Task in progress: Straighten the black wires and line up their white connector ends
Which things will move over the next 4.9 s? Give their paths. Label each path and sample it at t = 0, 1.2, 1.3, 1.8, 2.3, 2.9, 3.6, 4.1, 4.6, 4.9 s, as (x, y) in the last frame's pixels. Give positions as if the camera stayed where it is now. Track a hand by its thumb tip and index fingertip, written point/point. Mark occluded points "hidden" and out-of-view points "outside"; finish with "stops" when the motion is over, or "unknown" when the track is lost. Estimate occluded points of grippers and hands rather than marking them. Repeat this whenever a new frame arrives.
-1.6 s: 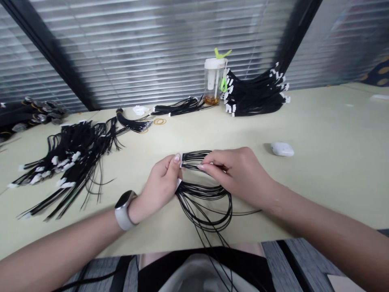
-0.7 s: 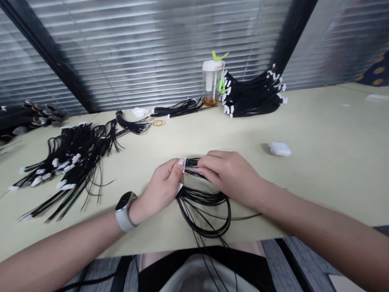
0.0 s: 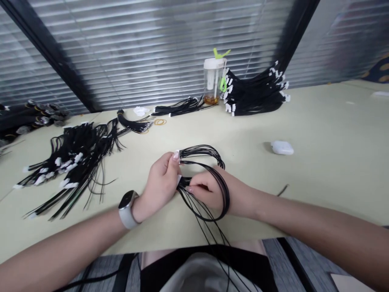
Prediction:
black wire harness with white connectors: (204, 180) (204, 184) (205, 184) (205, 192) (206, 192) (206, 189) (203, 177) stops
left hand: (179, 153)/(178, 172) (181, 154)/(179, 173) (181, 154)/(179, 173) (184, 160)/(182, 177) (185, 161)/(182, 178) (183, 158)/(180, 177) (173, 152)/(176, 172) (177, 154)/(178, 172) stops
right hand: (193, 188)/(205, 198) (231, 126)/(229, 110) (225, 136)/(223, 119) (203, 165)/(205, 173) (203, 162)/(205, 171) (206, 161)/(207, 162) (201, 189)/(210, 204) (192, 195)/(198, 206) (193, 191)/(200, 201) (205, 190)/(211, 200)

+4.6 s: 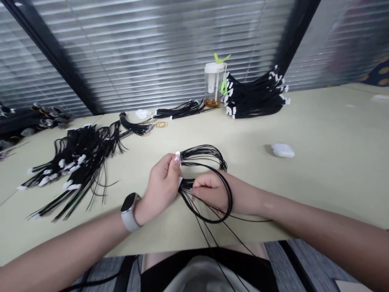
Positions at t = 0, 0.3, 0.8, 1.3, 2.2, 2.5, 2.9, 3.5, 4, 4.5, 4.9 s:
black wire harness with white connectors: (205, 180) (205, 181) (203, 180) (206, 187) (207, 196) (208, 198) (207, 194) (199, 177) (200, 179) stops
left hand: (179, 156)/(179, 175) (179, 156)/(179, 175) (177, 153)/(177, 173) (181, 157)/(179, 176) (188, 163)/(184, 181) (190, 165)/(185, 183) (188, 160)/(183, 179) (176, 150)/(176, 169) stops
right hand: (194, 193)/(201, 204) (206, 192)/(212, 202) (240, 150)/(237, 151) (218, 155)/(211, 148) (201, 170)/(200, 176) (199, 170)/(200, 178) (206, 165)/(203, 171) (206, 180)/(225, 190) (198, 198)/(206, 205) (206, 185)/(213, 193) (228, 149)/(218, 147)

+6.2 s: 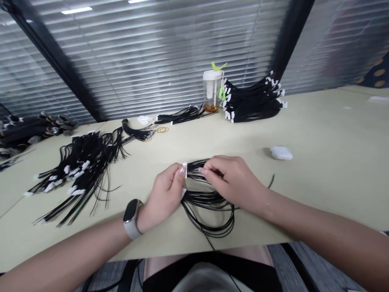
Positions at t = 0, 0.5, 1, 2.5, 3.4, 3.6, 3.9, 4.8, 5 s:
black wire harness with white connectors: (207, 198) (207, 199) (207, 197) (191, 170) (198, 183) (202, 192) (204, 196) (207, 202) (206, 202)
left hand: (185, 169)/(182, 186) (185, 169)/(183, 185) (185, 170)/(183, 186) (166, 152)/(169, 170) (173, 156)/(174, 173) (180, 162)/(179, 179) unknown
right hand: (204, 170)/(207, 180) (206, 171)/(207, 179) (205, 170)/(207, 177) (213, 162)/(221, 170) (218, 155)/(212, 149) (207, 168)/(202, 172) (206, 171)/(205, 175) (203, 176)/(203, 182) (207, 177)/(203, 181)

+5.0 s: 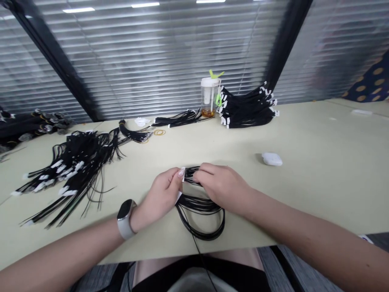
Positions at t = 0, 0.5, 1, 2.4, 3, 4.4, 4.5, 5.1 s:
black wire harness with white connectors: (199, 204) (201, 205) (201, 203) (201, 204) (201, 203) (182, 162) (183, 163) (193, 184)
left hand: (185, 170)/(180, 188) (187, 170)/(181, 188) (188, 170)/(181, 188) (186, 173)/(181, 188) (188, 174)/(181, 188) (159, 148)/(163, 162) (159, 149)/(164, 162) (172, 160)/(172, 176)
right hand: (201, 179)/(197, 184) (199, 180)/(193, 184) (204, 179)/(193, 181) (199, 179)/(195, 185) (196, 180)/(196, 183) (219, 180)/(217, 184) (225, 161)/(220, 161) (203, 165)/(192, 166)

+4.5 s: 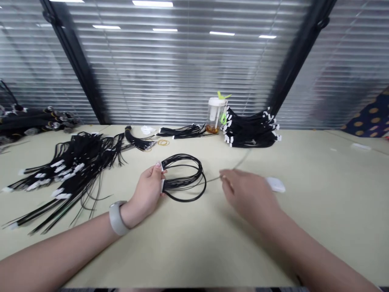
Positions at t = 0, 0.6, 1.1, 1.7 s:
black wire harness with white connectors: (184, 178) (193, 204) (197, 214) (198, 222)
left hand: (163, 161)/(165, 175) (175, 176)/(172, 192) (180, 185)/(178, 201) (183, 188)/(180, 200)
right hand: (227, 182)/(221, 181) (206, 184)/(195, 184) (200, 191)/(203, 188) (194, 202)/(193, 182)

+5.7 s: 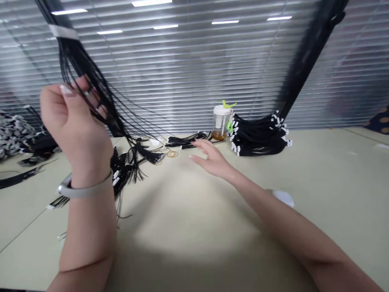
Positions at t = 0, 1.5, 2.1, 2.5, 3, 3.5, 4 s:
black wire harness with white connectors: (97, 85) (102, 203) stops
black wire harness with white connectors: hidden (212, 185) (214, 177) (210, 173) (208, 171) (210, 164) (217, 169)
left hand: (66, 84)/(78, 88) (197, 174)/(194, 178) (190, 166)/(186, 171) (182, 163)/(178, 166) (173, 170)/(175, 168) (182, 168)/(179, 172) (196, 169)/(188, 180)
right hand: (191, 157)/(191, 144) (206, 178)/(206, 180) (233, 175)/(237, 178) (233, 175)/(239, 177) (234, 168)/(236, 172) (247, 157)/(234, 152) (243, 141)/(239, 153)

